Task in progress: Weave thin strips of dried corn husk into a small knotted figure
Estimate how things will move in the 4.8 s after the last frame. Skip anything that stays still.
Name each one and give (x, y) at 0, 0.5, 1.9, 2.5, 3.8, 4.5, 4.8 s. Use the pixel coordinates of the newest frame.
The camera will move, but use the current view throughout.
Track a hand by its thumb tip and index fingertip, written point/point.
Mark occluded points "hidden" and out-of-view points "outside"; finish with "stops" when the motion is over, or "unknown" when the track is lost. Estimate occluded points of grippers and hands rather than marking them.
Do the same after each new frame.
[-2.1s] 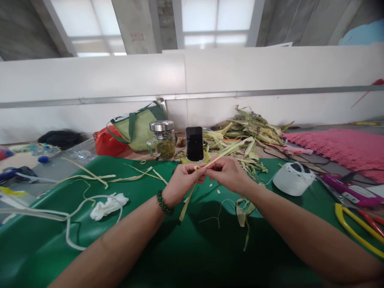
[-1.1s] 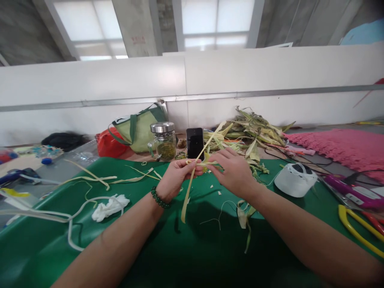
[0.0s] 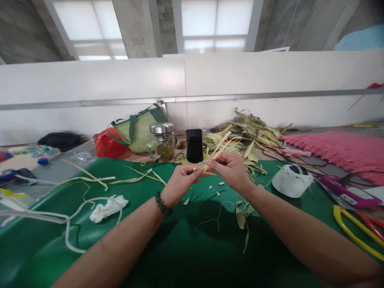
right hand: (205, 161)/(211, 166) (206, 164)/(209, 168) (207, 163)/(210, 166) (213, 150)/(214, 146) (210, 159)/(211, 161) (205, 164)/(206, 169) (205, 162)/(207, 170)

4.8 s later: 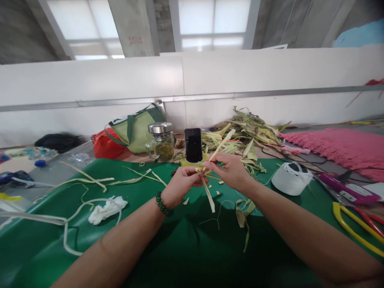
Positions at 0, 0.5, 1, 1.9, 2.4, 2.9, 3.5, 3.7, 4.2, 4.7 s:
knotted figure of pale corn husk strips: (203, 170) (190, 159) (192, 160) stops
left hand: (212, 174)/(209, 176) (194, 158)/(194, 158) (196, 160)/(196, 159) (198, 158)/(195, 159) (199, 160)/(197, 161) (199, 160)/(198, 161) (200, 161)/(197, 163) stops
right hand: (205, 162)/(206, 169) (220, 150)/(226, 158) (227, 177)/(227, 174) (210, 185)/(213, 186) (210, 184)/(213, 187) (211, 184)/(216, 186) (212, 184)/(215, 185) (212, 183)/(214, 186) (212, 184)/(215, 186) (215, 182)/(215, 185)

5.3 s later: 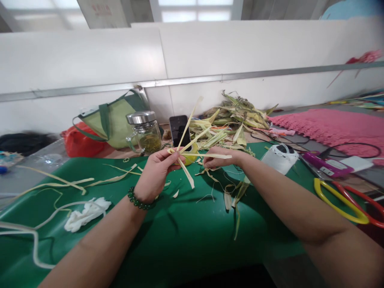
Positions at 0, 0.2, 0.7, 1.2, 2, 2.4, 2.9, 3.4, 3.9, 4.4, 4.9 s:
right hand: (208, 166)/(213, 170) (208, 167)/(214, 170) (210, 167)/(209, 170) (210, 169)/(205, 170) stops

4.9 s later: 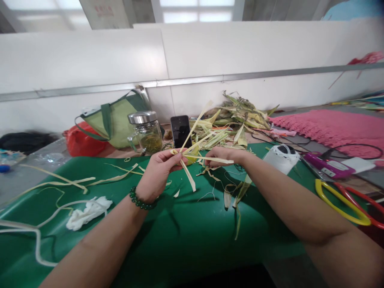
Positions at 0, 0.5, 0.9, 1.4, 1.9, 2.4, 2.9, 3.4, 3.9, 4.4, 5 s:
right hand: (213, 166)/(207, 168) (213, 167)/(206, 168) (213, 165)/(207, 167) (225, 118)/(222, 125) (200, 150)/(203, 159) (198, 148)/(198, 153) (195, 162)/(193, 160) (200, 157)/(189, 162) (193, 163)/(187, 166) (206, 152)/(196, 157) (197, 156)/(200, 161)

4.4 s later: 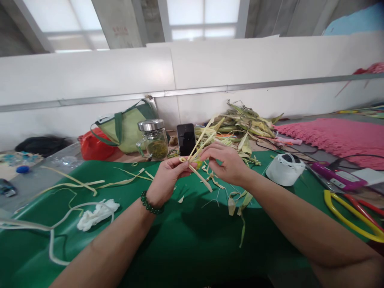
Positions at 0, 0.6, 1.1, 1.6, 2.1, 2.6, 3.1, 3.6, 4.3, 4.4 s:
left hand: (195, 161)/(195, 162) (197, 163)/(197, 164) (197, 163)/(196, 165) (197, 163)/(196, 165) (201, 166)/(201, 167) (201, 167)/(200, 169) (193, 159)/(193, 159) (195, 161)/(195, 161) stops
right hand: (211, 159)/(201, 164) (202, 163)/(205, 167) (203, 164)/(204, 168) (204, 158)/(203, 160) (201, 155)/(201, 161) (201, 153)/(204, 159) (209, 145)/(224, 156) (209, 146)/(222, 158) (208, 148)/(217, 160) (207, 149)/(216, 160)

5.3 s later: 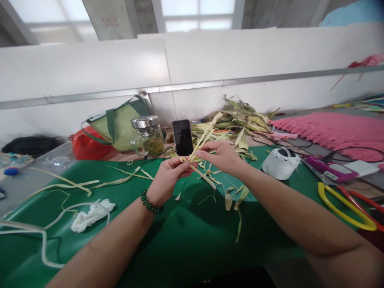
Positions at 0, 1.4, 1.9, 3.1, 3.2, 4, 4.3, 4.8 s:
right hand: (195, 151)/(199, 158) (197, 150)/(199, 157) (194, 155)/(194, 159) (196, 157)/(195, 159) (195, 160)/(195, 159) (203, 153)/(201, 158) (201, 162)/(199, 164) (197, 169)/(190, 174)

